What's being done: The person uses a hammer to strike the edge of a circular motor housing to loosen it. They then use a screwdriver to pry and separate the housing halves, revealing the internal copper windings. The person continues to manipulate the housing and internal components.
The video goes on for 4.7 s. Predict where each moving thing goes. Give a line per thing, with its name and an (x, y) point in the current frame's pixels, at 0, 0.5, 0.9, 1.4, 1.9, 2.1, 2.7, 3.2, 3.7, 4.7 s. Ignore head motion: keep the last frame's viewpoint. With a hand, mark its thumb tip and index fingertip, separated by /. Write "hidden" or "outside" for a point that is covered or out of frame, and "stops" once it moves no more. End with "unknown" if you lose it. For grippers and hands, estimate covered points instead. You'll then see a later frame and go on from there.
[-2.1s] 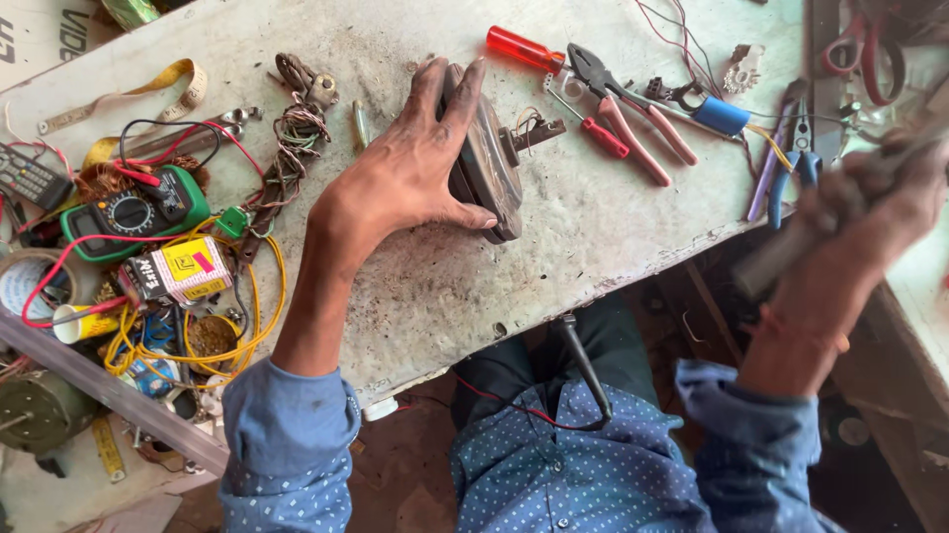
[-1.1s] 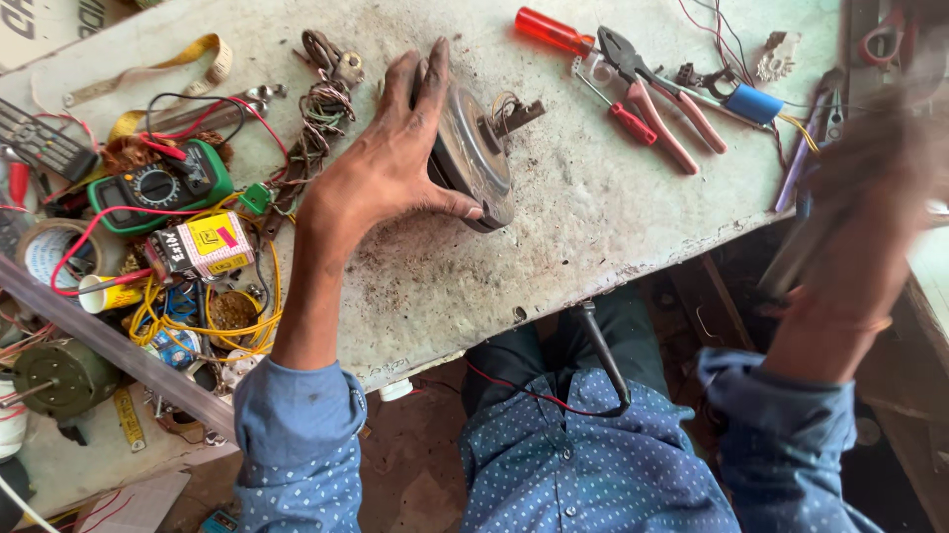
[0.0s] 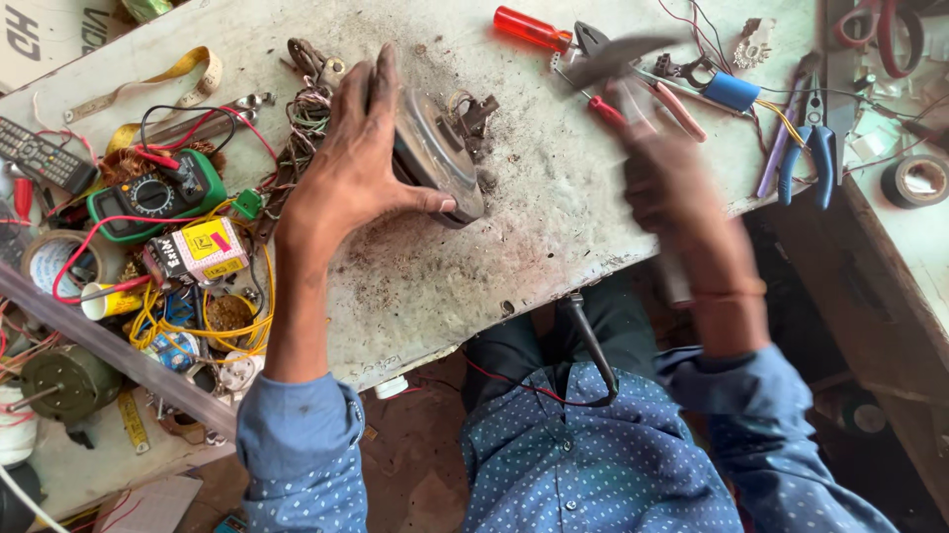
round dark metal motor housing: (432, 151) (386, 171) (384, 180) (393, 181) (376, 169) (377, 162) (429, 182) (414, 196) (406, 198) (367, 214)
steel claw hammer: (647, 141) (587, 177) (611, 161) (600, 167) (600, 167) (600, 167) (600, 167) (594, 152) (689, 109) (570, 160)
left hand: (445, 214)/(379, 48) (458, 194)/(395, 42) (443, 186)/(390, 87) (442, 176)/(378, 88) (407, 167)/(354, 106) (407, 175)/(354, 105) (456, 222)/(369, 103) (443, 249)/(364, 99) (434, 252)/(356, 101) (402, 252)/(303, 113)
right hand: (649, 126)/(649, 159) (582, 189)/(587, 214) (598, 173)/(615, 182) (512, 206)/(499, 143) (398, 234)/(421, 175) (415, 225)/(422, 171) (545, 190)/(562, 134) (606, 148)/(591, 173) (707, 82)/(690, 104) (592, 150)/(583, 166)

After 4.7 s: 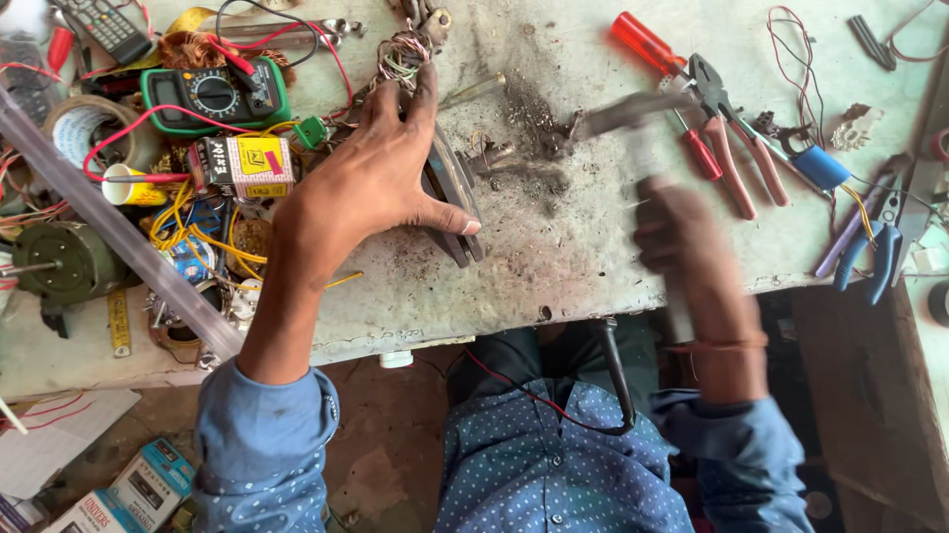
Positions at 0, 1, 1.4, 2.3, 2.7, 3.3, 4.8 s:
round dark metal motor housing: (445, 185) (367, 221) (366, 218) (475, 215) (466, 213) (506, 199) (558, 168)
steel claw hammer: (657, 192) (644, 172) (636, 184) stops
small yellow and black Exide box: (243, 164) (243, 164) (243, 164) (337, 205) (357, 193) stops
left hand: (467, 234)/(415, 63) (401, 211)/(348, 132) (350, 156)/(328, 138) (498, 219)/(446, 139) (472, 208)/(434, 142) (525, 196)/(469, 120) (531, 206)/(463, 155)
right hand: (675, 189)/(660, 201) (633, 182)/(654, 185) (508, 247)/(496, 239) (491, 314)/(523, 221) (503, 302)/(516, 223) (556, 262)/(562, 193) (614, 208)/(657, 160)

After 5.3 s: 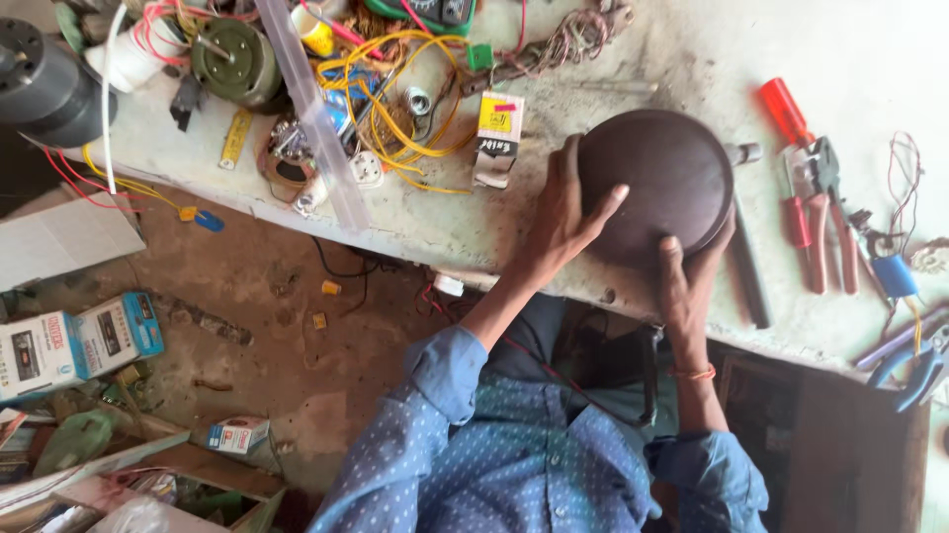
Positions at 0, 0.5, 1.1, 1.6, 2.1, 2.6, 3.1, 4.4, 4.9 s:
round dark metal motor housing: (654, 188) (650, 187) (657, 183) (400, 215) (92, 308) (90, 259) (132, 236) (186, 237) (136, 187)
left hand: (623, 190)/(574, 133) (619, 186)/(569, 130) (639, 189)/(581, 137) (353, 260)/(278, 229) (19, 328)/(45, 351) (48, 259)/(77, 273) (116, 222)/(113, 238) (173, 231)/(164, 231) (128, 198)/(82, 203)
right hand: (665, 237)/(728, 197) (660, 234)/(722, 195) (705, 196)/(736, 175) (467, 203)/(487, 164) (108, 273)/(131, 246) (82, 227)/(87, 209) (112, 210)/(145, 194) (172, 227)/(199, 216) (145, 191)/(174, 153)

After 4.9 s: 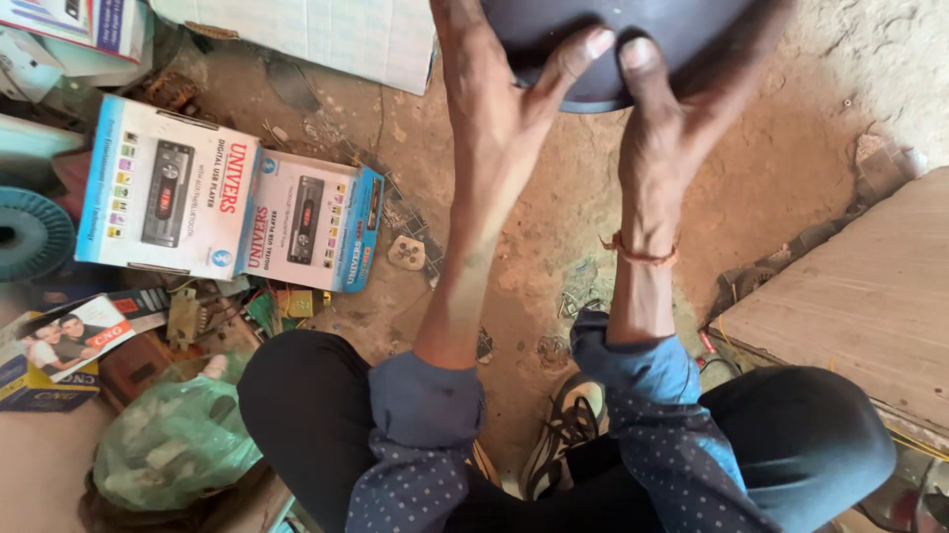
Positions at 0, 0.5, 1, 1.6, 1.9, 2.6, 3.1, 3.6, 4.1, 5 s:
round dark metal motor housing: (608, 37) (499, 185) (478, 196) (520, 194) (517, 231) (517, 203) (527, 176) (527, 168) (604, 133) hidden
left hand: (581, 56)/outside (493, 195)/(458, 168) (444, 193)/(442, 188) (455, 148)/(473, 137) (465, 184)/(470, 174) (475, 166)/(475, 123) (497, 155)/(475, 135) (516, 140)/(501, 122) (481, 188)/(502, 176) unknown
right hand: (616, 63)/(750, 12) (517, 235)/(551, 183) (530, 168)/(507, 182) (606, 149)/(550, 151) (562, 184)/(558, 163) (565, 168)/(575, 137) (547, 162)/(568, 156) (559, 145)/(545, 157) (692, 198)/(700, 136) unknown

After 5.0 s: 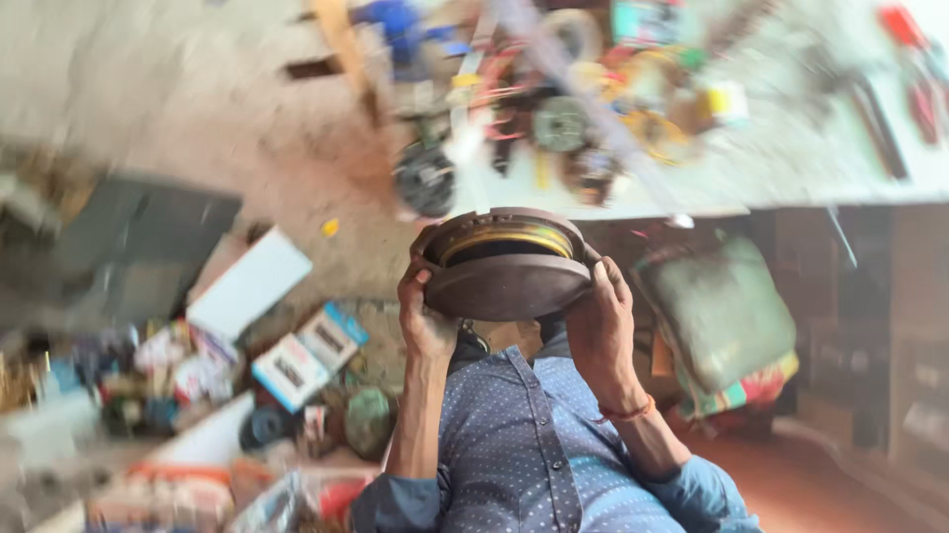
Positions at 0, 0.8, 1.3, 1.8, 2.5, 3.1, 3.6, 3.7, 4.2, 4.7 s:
round dark metal motor housing: (506, 266) (763, 200) (796, 146) (776, 137) (778, 161) (794, 154) (793, 151) (796, 151) (798, 147) (810, 153)
left hand: (420, 278)/(437, 257) (717, 150)/(733, 152) (750, 103)/(769, 106) (725, 118)/(737, 113) (724, 157)/(728, 148) (728, 164)/(745, 143) (727, 159)/(746, 138) (728, 159)/(748, 137) (730, 155)/(748, 140) (753, 168)/(749, 156)
right hand: (604, 268)/(582, 248) (847, 209)/(829, 207) (885, 141)/(857, 139) (836, 137)/(827, 141) (830, 167)/(818, 172) (869, 212)/(865, 219) (785, 203)/(776, 212) (778, 197)/(770, 203) (806, 219)/(805, 203) (850, 172)/(850, 158)

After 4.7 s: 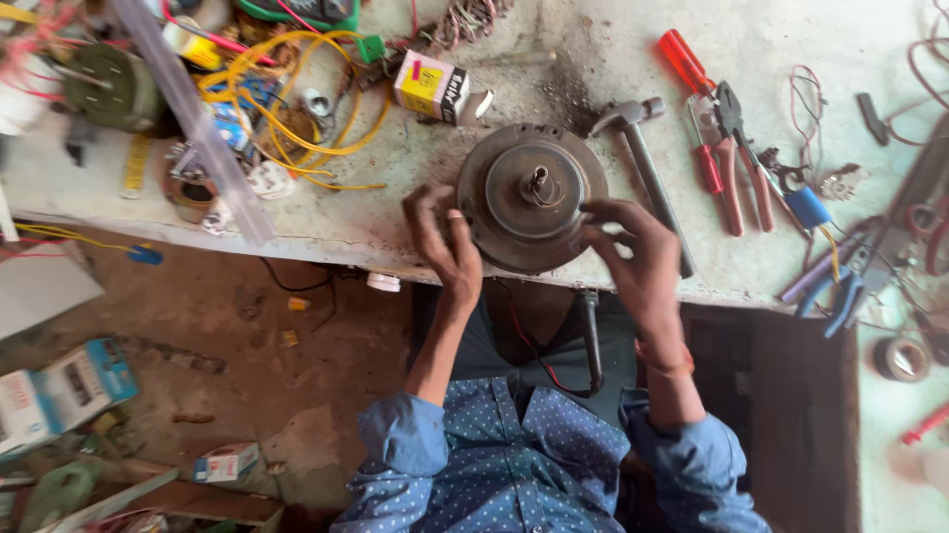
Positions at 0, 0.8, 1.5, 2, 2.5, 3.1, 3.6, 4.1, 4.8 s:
left hand: (456, 208)/(450, 190) (536, 202)/(527, 173) (546, 205)/(538, 179) (537, 206)/(539, 177) (537, 206)/(536, 173) (545, 206)/(538, 177) (548, 196)/(538, 174) (543, 199)/(539, 174) (538, 202)/(536, 175)
right hand: (586, 232)/(588, 213) (545, 183)/(559, 176) (550, 165)/(563, 154) (556, 217)/(575, 180) (557, 211)/(566, 201) (537, 161)/(557, 153) (562, 204)/(572, 184) (544, 160)/(552, 145) (671, 175)/(685, 155)

